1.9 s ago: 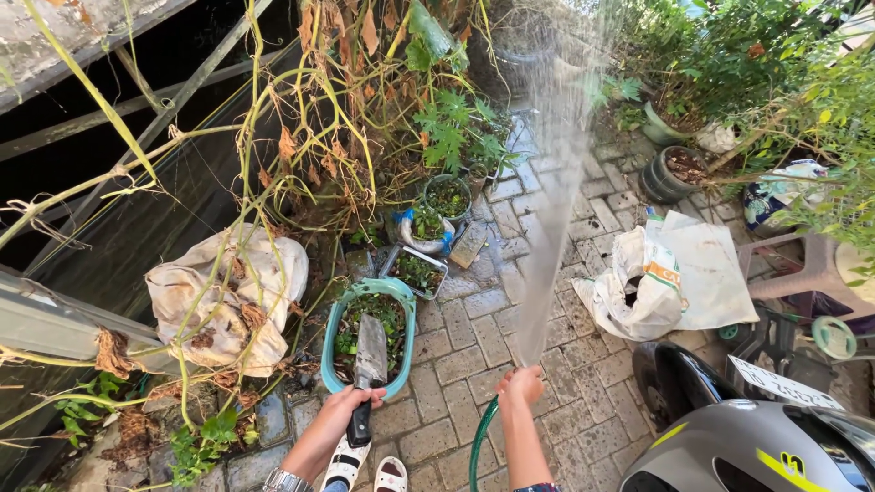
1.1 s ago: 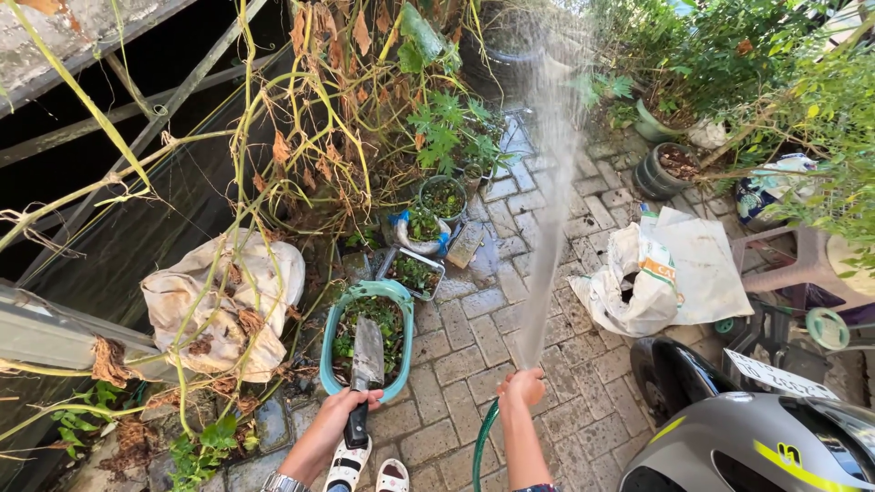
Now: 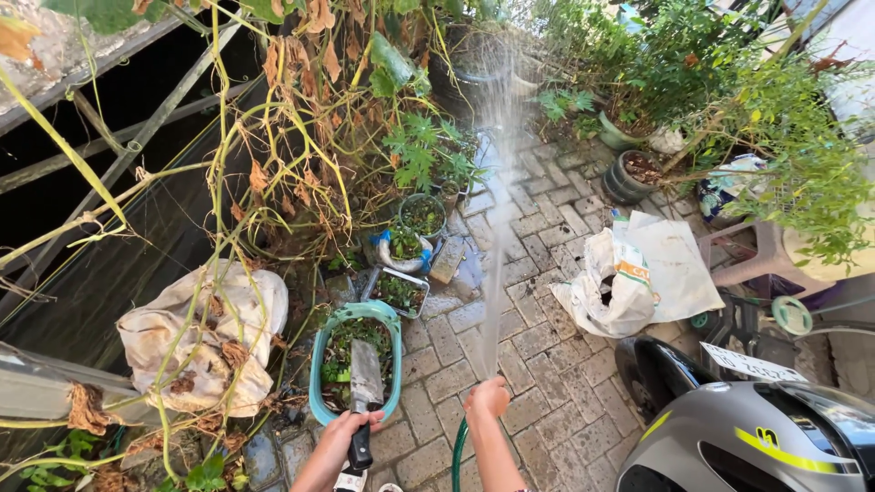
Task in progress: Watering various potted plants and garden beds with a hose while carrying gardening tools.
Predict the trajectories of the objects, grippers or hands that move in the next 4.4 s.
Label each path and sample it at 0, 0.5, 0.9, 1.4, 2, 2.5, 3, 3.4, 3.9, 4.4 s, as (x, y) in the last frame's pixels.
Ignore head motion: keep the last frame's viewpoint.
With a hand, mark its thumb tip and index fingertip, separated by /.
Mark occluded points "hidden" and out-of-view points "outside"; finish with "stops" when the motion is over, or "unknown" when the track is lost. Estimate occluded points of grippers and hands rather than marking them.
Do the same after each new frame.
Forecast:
green garden hose: (459, 440) (457, 440) (462, 446) (465, 445) (469, 446) (470, 446) (476, 440) (480, 439) (477, 441) (488, 439)
metal garden blade with black handle: (364, 400) (364, 402) (371, 401) (374, 398) (384, 398) stops
left hand: (362, 411)/(377, 416) (364, 411)/(378, 415) (371, 412)/(386, 415) (373, 408)/(390, 413) (383, 409)/(400, 413) stops
right hand: (502, 378)/(479, 386) (498, 380)/(476, 389) (502, 385)/(481, 392) (506, 385)/(486, 392) (509, 388)/(489, 396) (511, 387)/(489, 395) (519, 388)/(501, 390) (520, 379)/(500, 387) (516, 378)/(495, 388) (535, 384)/(514, 388)

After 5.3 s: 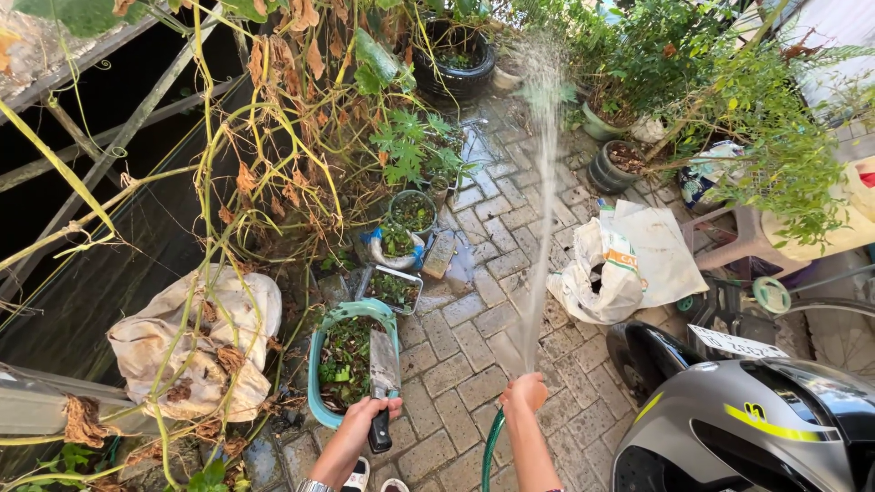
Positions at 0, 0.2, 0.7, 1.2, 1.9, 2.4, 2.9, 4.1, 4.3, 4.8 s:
green garden hose: (494, 432) (494, 432) (492, 431) (492, 430) (492, 430) (489, 432) (478, 432) (482, 418) (486, 420) (489, 422)
metal garden blade with black handle: (381, 390) (381, 389) (380, 390) (378, 390) (378, 391) (375, 393) (395, 391) (425, 346) (426, 351) (418, 351)
left hand: (381, 396)/(395, 403) (382, 396)/(395, 402) (380, 396)/(394, 404) (379, 395)/(391, 404) (378, 397)/(392, 405) (376, 400)/(391, 408) (393, 398)/(405, 403) (423, 355)/(435, 362) (425, 358)/(437, 367) (417, 357)/(428, 366)

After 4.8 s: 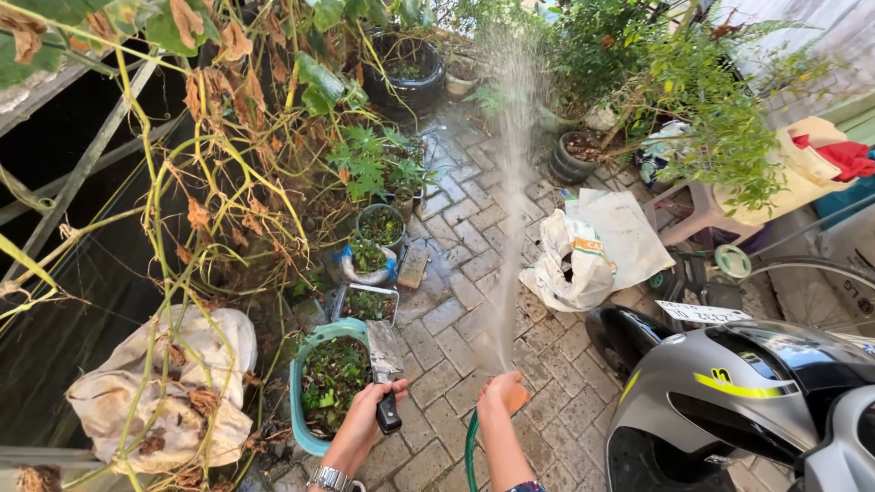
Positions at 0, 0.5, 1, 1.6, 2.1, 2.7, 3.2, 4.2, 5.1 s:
green garden hose: (472, 432) (474, 433) (474, 436) (477, 435) (477, 435) (483, 446) (481, 451) (468, 447) (471, 447)
right hand: (517, 374)/(514, 384) (516, 372)/(509, 383) (517, 371)/(505, 381) (518, 371)/(512, 381) (522, 372)/(519, 384) (544, 393)/(532, 399) (544, 408)/(537, 419) (531, 409)/(519, 415) (580, 455)/(561, 461)

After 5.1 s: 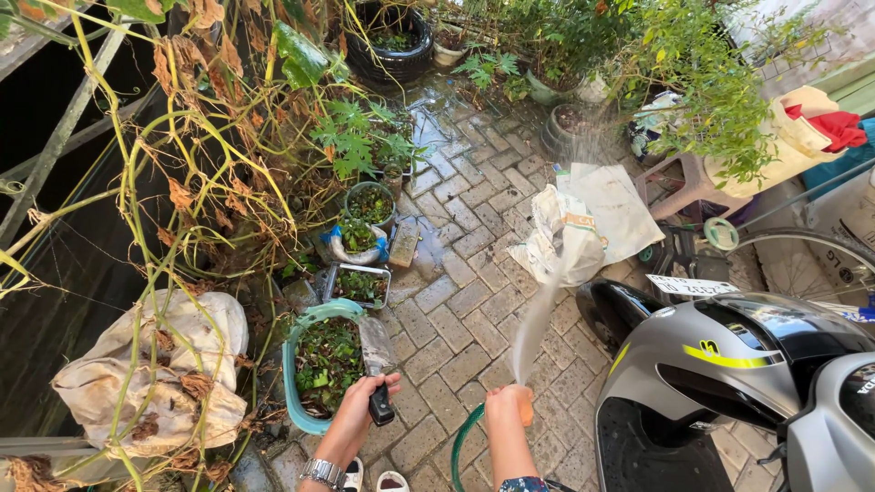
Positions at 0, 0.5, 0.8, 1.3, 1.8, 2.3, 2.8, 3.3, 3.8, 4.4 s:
left hand: (377, 374)/(388, 381) (379, 370)/(392, 379) (379, 372)/(394, 378) (379, 377)/(392, 384) (381, 385)/(395, 390) (383, 386)/(399, 396) (378, 387)/(394, 392) stops

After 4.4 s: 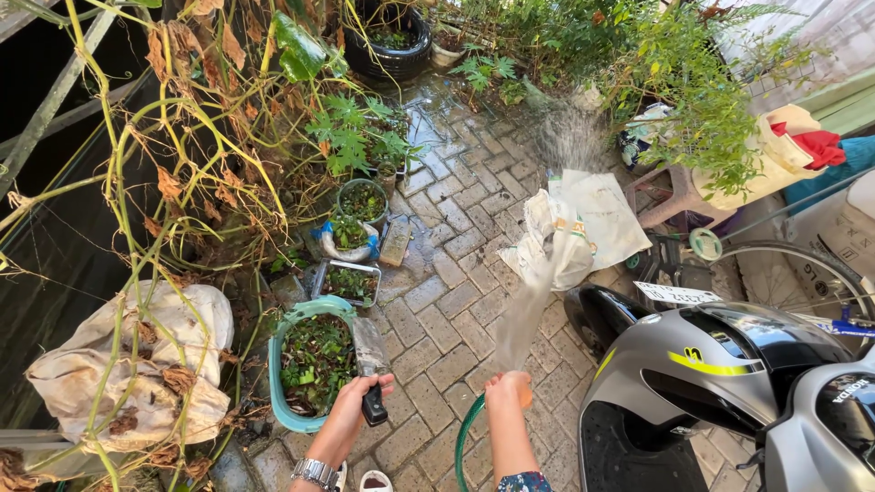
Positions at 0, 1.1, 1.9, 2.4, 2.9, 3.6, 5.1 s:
green garden hose: (469, 418) (445, 404) (482, 425) (491, 449) (494, 456) (482, 457) (487, 465)
metal garden blade with black handle: (370, 369) (403, 395) (415, 401) (402, 377) (405, 375) (407, 374) (412, 372)
left hand: (369, 374)/(385, 380) (411, 404)/(422, 406) (420, 408)/(429, 411) (407, 382)/(420, 385) (409, 381)/(426, 385) (411, 377)/(428, 381) (417, 377)/(439, 385)
right hand: (527, 376)/(511, 379) (451, 352)/(442, 362) (501, 370)/(486, 403) (533, 381)/(512, 403) (533, 389)/(513, 411) (514, 394)/(498, 419) (523, 406)/(504, 426)

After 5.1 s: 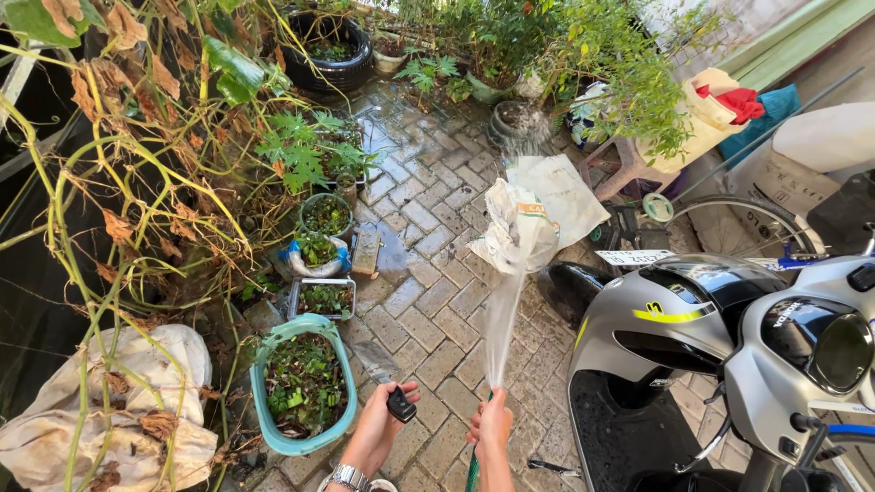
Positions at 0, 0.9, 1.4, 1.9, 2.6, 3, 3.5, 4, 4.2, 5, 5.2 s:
green garden hose: (477, 452) (484, 456) (485, 454) (488, 451) (496, 447) stops
right hand: (501, 387)/(486, 410) (511, 393)/(494, 416) (514, 389)/(498, 413) (518, 386)/(500, 408) (523, 380)/(506, 404) stops

